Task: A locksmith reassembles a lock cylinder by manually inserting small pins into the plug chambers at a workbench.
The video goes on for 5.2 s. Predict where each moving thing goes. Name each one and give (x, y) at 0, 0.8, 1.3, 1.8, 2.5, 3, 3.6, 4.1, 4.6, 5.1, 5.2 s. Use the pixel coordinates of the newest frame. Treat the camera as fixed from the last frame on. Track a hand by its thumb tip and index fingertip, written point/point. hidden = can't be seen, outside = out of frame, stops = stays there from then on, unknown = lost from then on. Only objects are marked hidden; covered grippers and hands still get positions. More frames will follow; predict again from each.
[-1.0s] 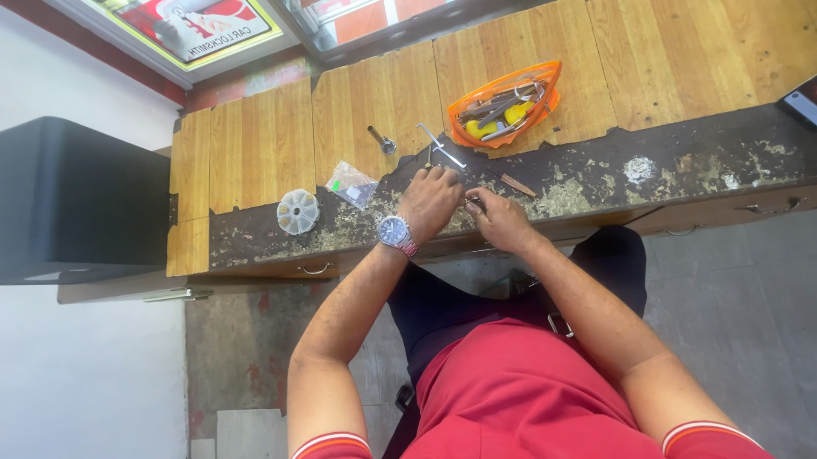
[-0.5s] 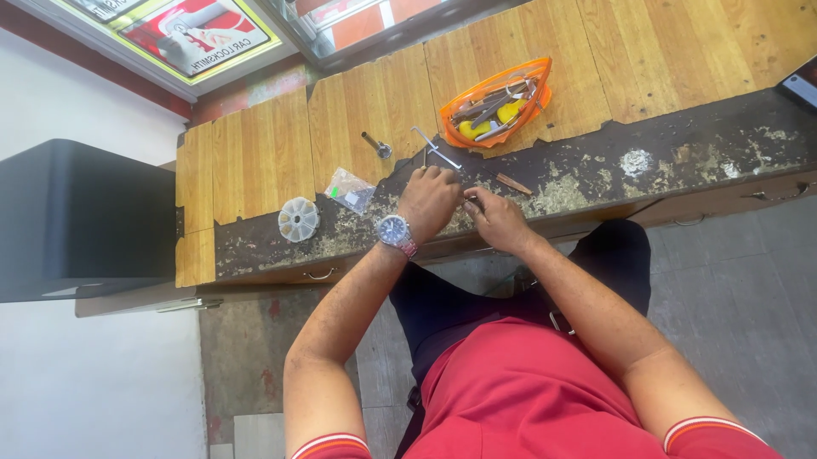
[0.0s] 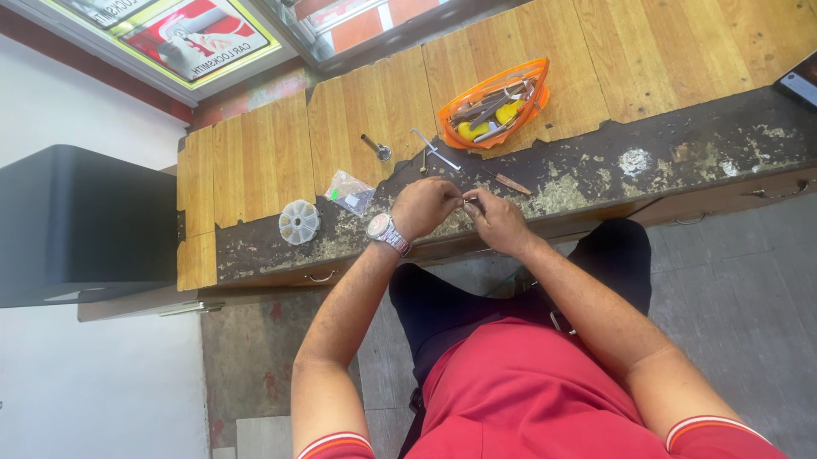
brass lock plug with key: (467, 200) (466, 205) (463, 204) (460, 204) (459, 206) (457, 207) stops
left hand: (461, 201)/(459, 196) (459, 210)/(457, 196) (450, 208)/(452, 192) (398, 202)/(403, 192) (425, 214)/(425, 201) (457, 214)/(456, 201) (450, 215)/(448, 205) (445, 216)/(443, 206) (444, 217)/(443, 206) (451, 216)/(451, 203) (451, 216)/(450, 204)

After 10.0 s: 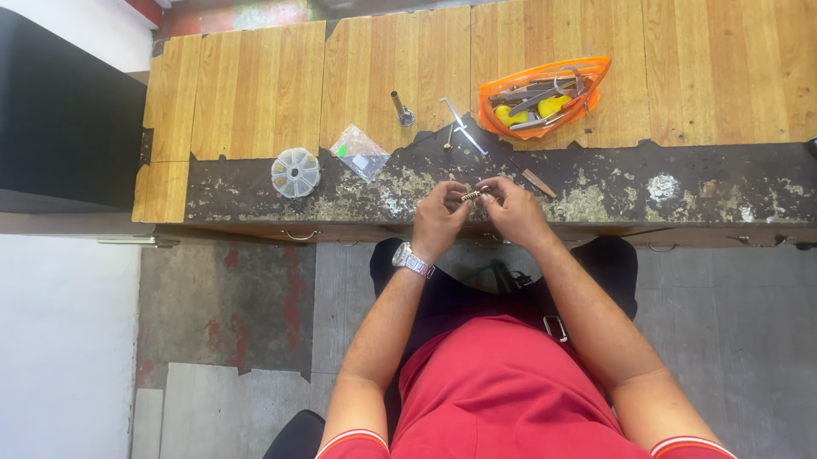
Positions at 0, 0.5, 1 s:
left hand: (469, 202)/(464, 188) (471, 206)/(464, 189) (457, 173)/(463, 168)

